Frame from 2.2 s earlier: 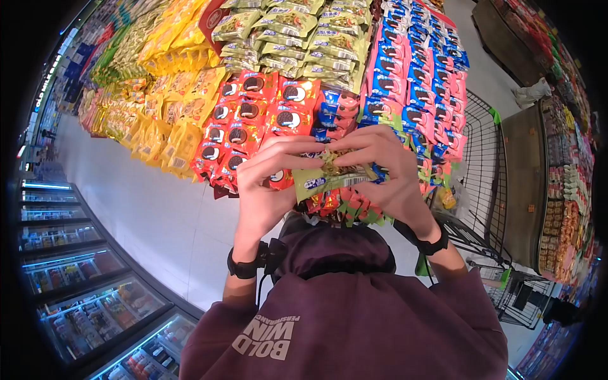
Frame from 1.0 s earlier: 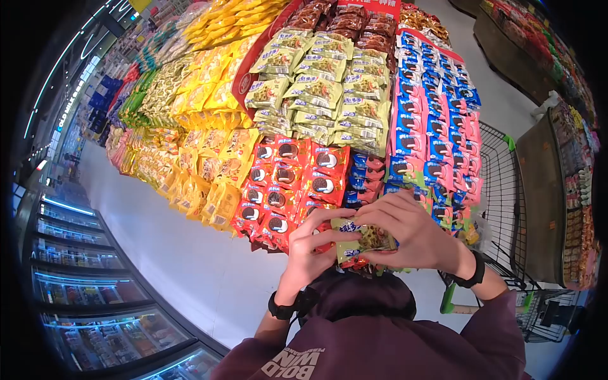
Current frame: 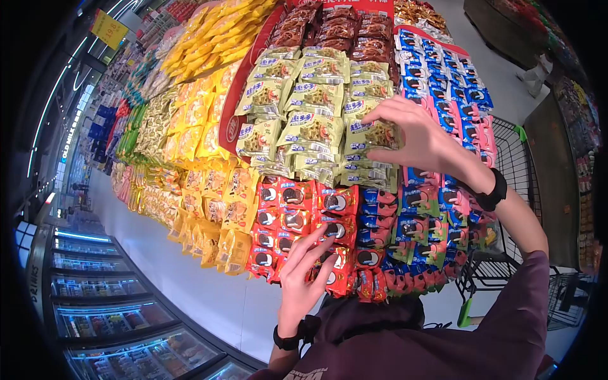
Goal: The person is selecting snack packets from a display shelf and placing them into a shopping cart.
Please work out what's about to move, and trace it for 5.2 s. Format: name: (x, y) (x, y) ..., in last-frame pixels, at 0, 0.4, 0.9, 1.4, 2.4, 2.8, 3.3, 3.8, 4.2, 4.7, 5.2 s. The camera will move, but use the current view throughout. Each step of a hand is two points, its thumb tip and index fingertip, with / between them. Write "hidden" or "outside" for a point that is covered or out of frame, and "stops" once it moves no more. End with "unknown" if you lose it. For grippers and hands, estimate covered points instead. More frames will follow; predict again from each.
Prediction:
light green cookie packet: (371, 135) (370, 134) (372, 129) (371, 132) (376, 135) (375, 134) (376, 143) (369, 154) stops
left hand: (333, 258)/(330, 238) (342, 250)/(343, 228) (331, 129)/(325, 124) (343, 113)/(344, 106) (369, 153)/(374, 123) (359, 148)/(373, 121) (352, 158)/(360, 128) (339, 176)/(331, 139) (344, 303)/(345, 297) (336, 349)/(338, 346) (348, 369)/(348, 363)
right hand: (376, 154)/(372, 123) (364, 152)/(367, 119) (396, 119)/(401, 134) (396, 125)/(398, 124) (395, 131)/(396, 125) (394, 141)/(395, 121) (381, 170)/(373, 139) (370, 180)/(360, 141) (406, 261)/(397, 233) (362, 364)/(351, 350) outside/(339, 374)

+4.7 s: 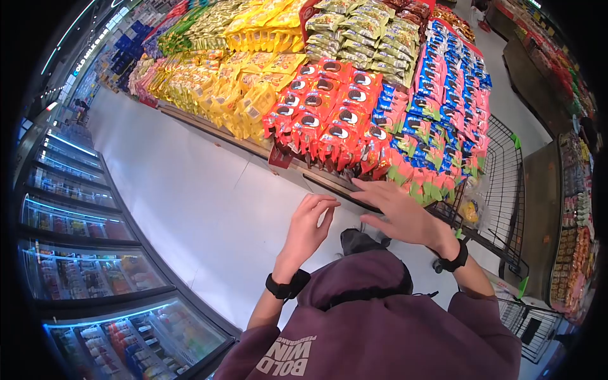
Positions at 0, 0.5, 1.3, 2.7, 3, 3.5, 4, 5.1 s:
yellow mini bun snack packet: hidden hidden (510, 210) (468, 210) (475, 209) (519, 205) (483, 241) (237, 165)
left hand: (331, 211)/(336, 204) (328, 269)/(329, 263) (466, 247)/(466, 240) (462, 237)/(468, 230) (462, 238)/(468, 231) (492, 226)/(488, 220) (438, 249)/(434, 241) (242, 188)/(236, 173)
right hand: (364, 222)/(355, 197) (333, 282)/(320, 265) (484, 225)/(480, 220) (469, 221)/(468, 212) (475, 220)/(474, 212) (506, 207)/(499, 199) (463, 222)/(453, 216) (278, 142)/(283, 148)

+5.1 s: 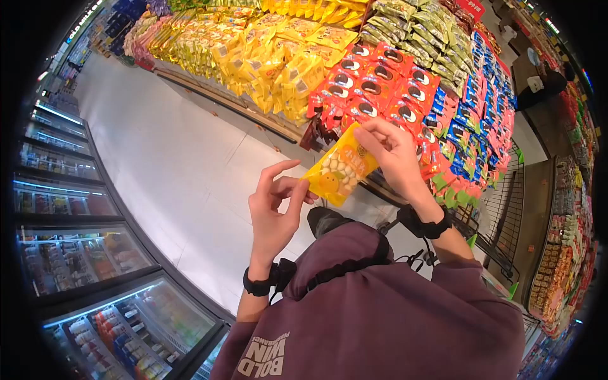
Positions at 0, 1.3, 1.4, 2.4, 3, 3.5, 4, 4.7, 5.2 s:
yellow mini bun snack packet: (342, 165) (176, 23) (177, 16) outside (162, 4) outside outside outside outside
left hand: (305, 184)/(298, 164) (194, 48)/(201, 44) (197, 43)/(204, 39) (199, 20)/(207, 11) (180, 24)/(180, 16) (182, 21)/(187, 11) (184, 21)/(189, 15) (178, 21)/(185, 7) (177, 22)/(183, 7)
right hand: (357, 134)/(356, 140) (206, 33)/(213, 36) (201, 28)/(211, 29) (199, 17)/(216, 10) (184, 21)/(182, 15) (182, 15)/(199, 5) (185, 13)/(198, 6) (187, 13)/(196, 12) (179, 17)/(193, 11)

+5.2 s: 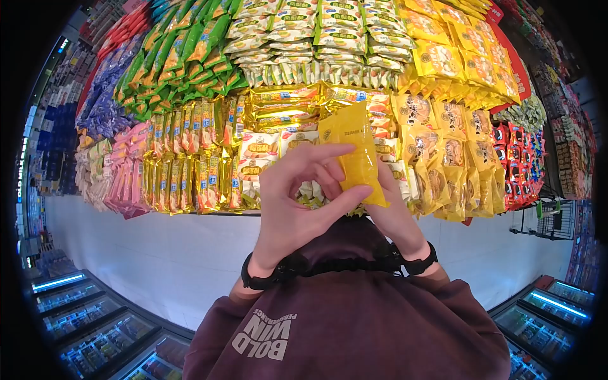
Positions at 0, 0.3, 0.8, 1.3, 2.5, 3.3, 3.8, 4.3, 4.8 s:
yellow mini bun snack packet: (353, 155) (337, 160) (323, 152) (340, 195) (453, 79) (421, 21) (422, 22) (429, 20) (434, 20)
left hand: (359, 193)/(350, 147) (349, 179)/(320, 134) (326, 168)/(313, 137) (334, 201)/(331, 178) (453, 59)/(450, 71) (413, 9)/(402, 11) (420, 9)/(406, 9) (413, 27)/(411, 18) (421, 21)/(419, 14)
right hand: (350, 177)/(337, 139) (346, 156)/(343, 136) (335, 175)/(345, 138) (370, 195)/(360, 177) (491, 93)/(485, 58) (456, 12)/(465, 26) (449, 16)/(459, 24) (467, 40)/(464, 32) (469, 39)/(467, 36)

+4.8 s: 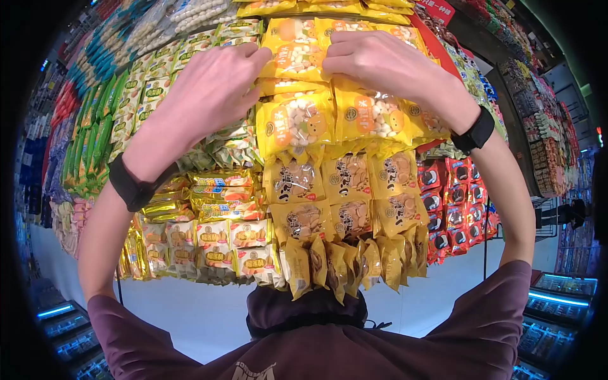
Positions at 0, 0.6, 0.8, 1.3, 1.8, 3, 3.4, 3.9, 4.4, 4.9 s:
left hand: (256, 79)/(248, 71) (258, 89)/(244, 84) (285, 101)/(273, 55) (291, 140)/(313, 51) (296, 140)/(323, 56) (282, 157)/(324, 54) (327, 175)/(338, 116) (282, 145)/(291, 133) (292, 151)/(305, 126) (350, 319)/(350, 315)
right hand: (345, 72)/(340, 68) (351, 74)/(343, 66) (333, 66)/(326, 50) (345, 128)/(322, 53) (362, 139)/(354, 66) (383, 143)/(381, 72) (434, 219)/(441, 165) (338, 161)/(322, 128) (364, 155)/(350, 120) (457, 270)/(459, 257)

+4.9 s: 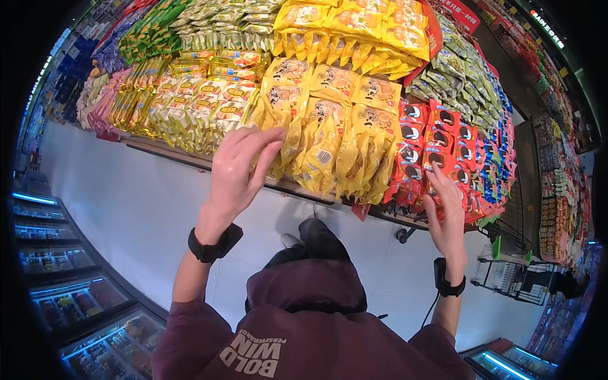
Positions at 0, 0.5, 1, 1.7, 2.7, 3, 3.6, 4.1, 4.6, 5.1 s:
yellow cracker packet with black lettering: hidden hidden hidden hidden hidden hidden (470, 209) (506, 205) (522, 231) (505, 277)
left hand: (278, 147)/(279, 134) (359, 250)/(362, 244) (450, 251)/(449, 247) (437, 313)/(436, 310) (525, 226)/(524, 221) (528, 216)/(526, 210) (512, 219)/(509, 213) (519, 219)/(515, 218) (527, 228)/(522, 224) (509, 276)/(504, 269)
right hand: (426, 197)/(429, 174) (382, 221)/(372, 208) (468, 247)/(466, 237) (449, 313)/(442, 316) (506, 205)/(504, 206) (480, 201)/(479, 204) (469, 199)/(467, 197) (509, 204)/(509, 204) (524, 238)/(521, 236) (512, 268)/(509, 264)

